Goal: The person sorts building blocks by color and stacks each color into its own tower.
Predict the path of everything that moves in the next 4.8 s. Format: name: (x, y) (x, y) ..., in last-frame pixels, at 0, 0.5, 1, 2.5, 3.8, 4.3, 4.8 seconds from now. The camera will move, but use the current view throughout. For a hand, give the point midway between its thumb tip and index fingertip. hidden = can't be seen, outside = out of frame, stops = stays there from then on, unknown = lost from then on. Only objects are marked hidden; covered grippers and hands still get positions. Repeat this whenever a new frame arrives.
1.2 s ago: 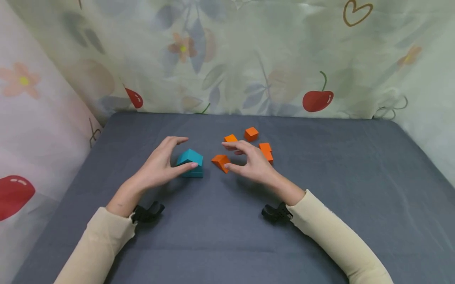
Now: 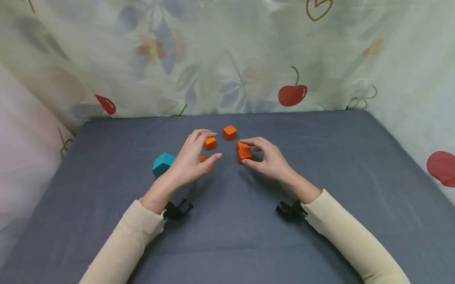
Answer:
orange cube: (245, 155) (245, 155) (245, 156) (253, 158) (265, 159) stops
left hand: (219, 145) (230, 148) (237, 153) (250, 157) (263, 159) (251, 146) (245, 142)
right hand: (240, 152) (245, 153) (247, 155) (254, 156) (265, 157) stops

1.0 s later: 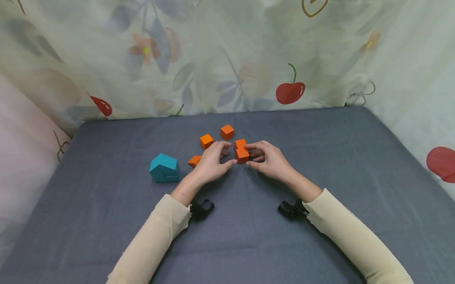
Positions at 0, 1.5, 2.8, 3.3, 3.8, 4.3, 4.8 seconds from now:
orange cube: (242, 155) (251, 157) (264, 158) stops
left hand: (234, 153) (248, 156) (261, 158) (249, 146) (243, 141) (242, 144) (242, 145)
right hand: (245, 154) (252, 156) (263, 156) stops

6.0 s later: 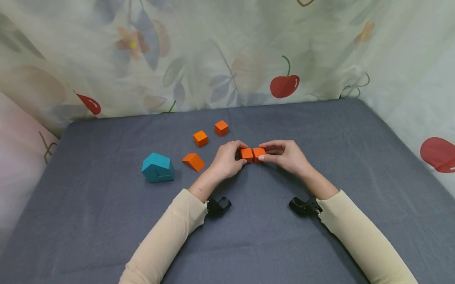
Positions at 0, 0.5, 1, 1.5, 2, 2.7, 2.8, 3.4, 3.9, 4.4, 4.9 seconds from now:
orange cube: (221, 128) (221, 128) (221, 128) (221, 128) (221, 128) (223, 126) (223, 126) (226, 128) (236, 129) (245, 136) (255, 145)
left hand: (247, 153) (249, 154) (251, 153) (244, 139) (232, 128) (224, 122) (224, 123) (226, 126) (237, 127) (247, 134) (256, 142)

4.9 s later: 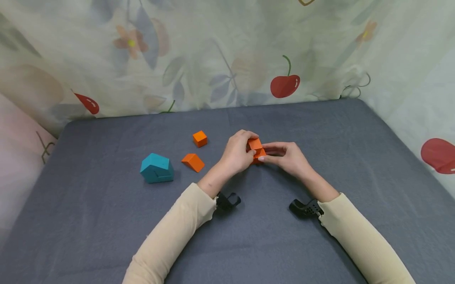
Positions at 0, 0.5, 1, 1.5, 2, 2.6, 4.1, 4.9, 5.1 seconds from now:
light orange cube: (200, 139) (200, 139) (200, 139) (200, 139) (200, 139) (200, 139) (205, 138) (209, 137) (214, 137)
left hand: (256, 143) (259, 144) (262, 146) (262, 145) (263, 144) (241, 135) (207, 137) (209, 136) (216, 135)

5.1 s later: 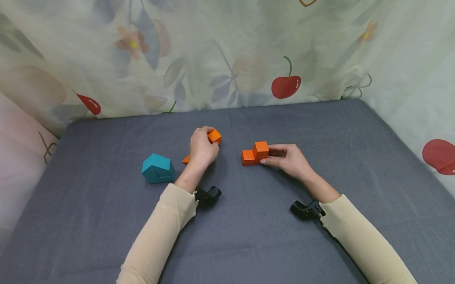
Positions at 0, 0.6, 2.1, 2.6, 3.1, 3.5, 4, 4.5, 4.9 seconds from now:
light orange cube: (215, 137) (231, 139) (250, 150) stops
orange triangular block: (186, 159) (186, 159) (186, 159) (186, 159) (186, 159) (196, 161) (206, 163) (212, 165) (214, 163)
left hand: (217, 136) (233, 137) (251, 148) (245, 149) (226, 152) (215, 156) (212, 158) (214, 163) (219, 162)

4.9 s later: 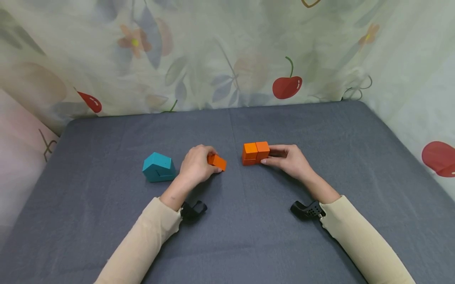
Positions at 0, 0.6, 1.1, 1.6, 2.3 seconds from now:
orange triangular block: (217, 162) (222, 152) (229, 144) (240, 140) hidden
left hand: (220, 162) (226, 152) (234, 143) (246, 139) unknown

